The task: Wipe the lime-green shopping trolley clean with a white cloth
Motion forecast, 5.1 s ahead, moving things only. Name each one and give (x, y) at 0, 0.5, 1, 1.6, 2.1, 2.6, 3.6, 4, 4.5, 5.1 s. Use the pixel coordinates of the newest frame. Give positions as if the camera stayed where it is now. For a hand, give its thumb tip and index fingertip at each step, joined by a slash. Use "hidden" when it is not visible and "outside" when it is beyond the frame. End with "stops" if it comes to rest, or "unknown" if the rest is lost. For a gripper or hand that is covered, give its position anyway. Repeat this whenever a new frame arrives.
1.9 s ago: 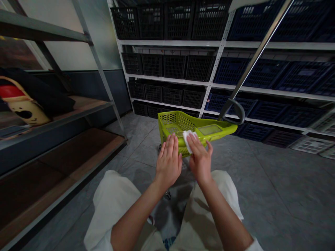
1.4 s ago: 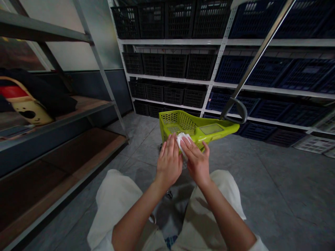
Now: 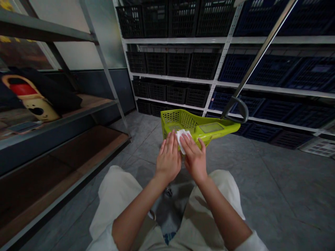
white cloth: (183, 137) (193, 134) (199, 133) (195, 134) (192, 134) (192, 136) (192, 136) (192, 136) (188, 137) (199, 133)
right hand: (193, 150)/(185, 134) (198, 148)/(189, 133) (200, 147)/(193, 131) (198, 148)/(192, 132) (197, 148)/(191, 132) (198, 147)/(189, 134) (197, 149)/(191, 133) (199, 149)/(190, 134) (195, 151)/(186, 136) (201, 147)/(193, 131)

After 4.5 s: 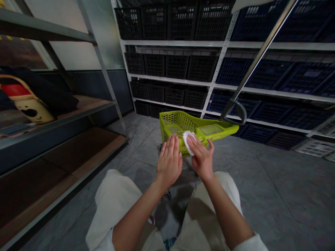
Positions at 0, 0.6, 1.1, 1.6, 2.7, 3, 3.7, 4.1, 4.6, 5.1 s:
white cloth: (188, 139) (200, 135) (201, 135) (202, 135) (180, 140) (185, 139) (181, 141) (181, 140) (182, 140) (190, 138)
right hand: (195, 153)/(187, 138) (202, 149)/(194, 134) (203, 150)/(195, 134) (203, 150)/(195, 133) (192, 154)/(180, 138) (193, 151)/(185, 135) (191, 154)/(180, 140) (191, 153)/(181, 138) (194, 154)/(182, 138) (197, 153)/(187, 137)

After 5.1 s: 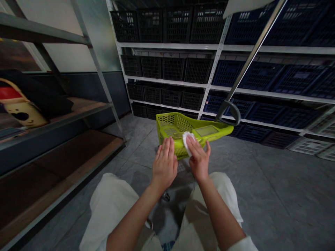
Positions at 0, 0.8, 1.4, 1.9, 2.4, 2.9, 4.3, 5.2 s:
lime-green shopping trolley: (185, 130) (186, 132) (186, 132) (186, 132) (186, 132) (185, 131) (180, 139) (176, 139)
white cloth: (187, 140) (179, 144) (195, 138) (202, 136) (192, 139) (178, 142) (208, 139) (201, 141)
left hand: (174, 157)/(174, 139) (175, 157)/(175, 140) (175, 156)/(174, 139) (176, 156)/(175, 138) (176, 156)/(175, 138) (175, 156)/(175, 138) (178, 162)/(183, 140) (174, 167)/(176, 145)
right hand: (194, 155)/(184, 139) (187, 156)/(177, 143) (200, 152)/(192, 136) (202, 150)/(195, 133) (195, 153)/(188, 137) (190, 153)/(180, 139) (211, 151)/(206, 136) (202, 159)/(196, 140)

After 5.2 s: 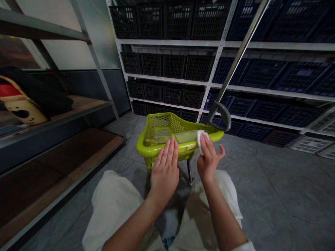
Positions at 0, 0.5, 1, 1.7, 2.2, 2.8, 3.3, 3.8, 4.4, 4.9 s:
white cloth: (202, 139) (205, 138) (193, 141) (206, 138) (186, 143) (211, 137) (195, 141) (189, 143) (195, 140) (194, 140)
left hand: (175, 164)/(177, 142) (176, 164)/(177, 142) (177, 163)/(177, 142) (184, 162)/(179, 142) stops
right hand: (202, 156)/(196, 137) (204, 155)/(201, 135) (200, 158)/(193, 139) (204, 156)/(200, 137) (196, 158)/(189, 140) (207, 154)/(204, 135) (200, 156)/(195, 139) (196, 158)/(189, 143) (200, 156)/(192, 141) (200, 155)/(192, 140)

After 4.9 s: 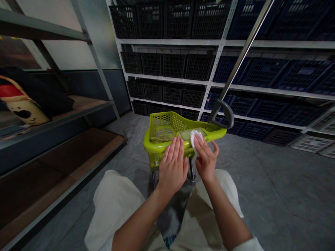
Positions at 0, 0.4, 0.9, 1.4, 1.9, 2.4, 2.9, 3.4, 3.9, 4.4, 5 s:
white cloth: (195, 139) (188, 141) (190, 142) (189, 141) (189, 142) (189, 142) (191, 141) (194, 139) (203, 137) (212, 137) (194, 139)
right hand: (201, 154)/(193, 139) (195, 157)/(187, 141) (197, 157)/(188, 143) (196, 156)/(187, 143) (194, 157)/(186, 144) (195, 156)/(187, 143) (198, 156)/(189, 141) (199, 156)/(191, 140) (205, 153)/(199, 136) (210, 153)/(207, 134) (201, 156)/(194, 139)

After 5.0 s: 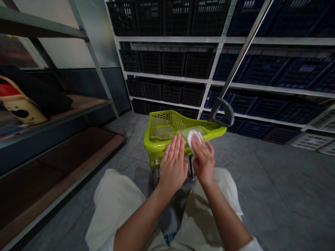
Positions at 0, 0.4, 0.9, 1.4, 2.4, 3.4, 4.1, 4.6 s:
white cloth: (194, 138) (199, 137) (189, 139) (189, 140) (206, 134) (192, 139) (204, 136) (191, 140)
right hand: (202, 154)/(194, 137) (203, 153)/(196, 136) (199, 155)/(191, 138) (200, 155)/(189, 139) (208, 151)/(201, 133) (201, 152)/(191, 139) (207, 149)/(200, 135) (197, 152)/(189, 140)

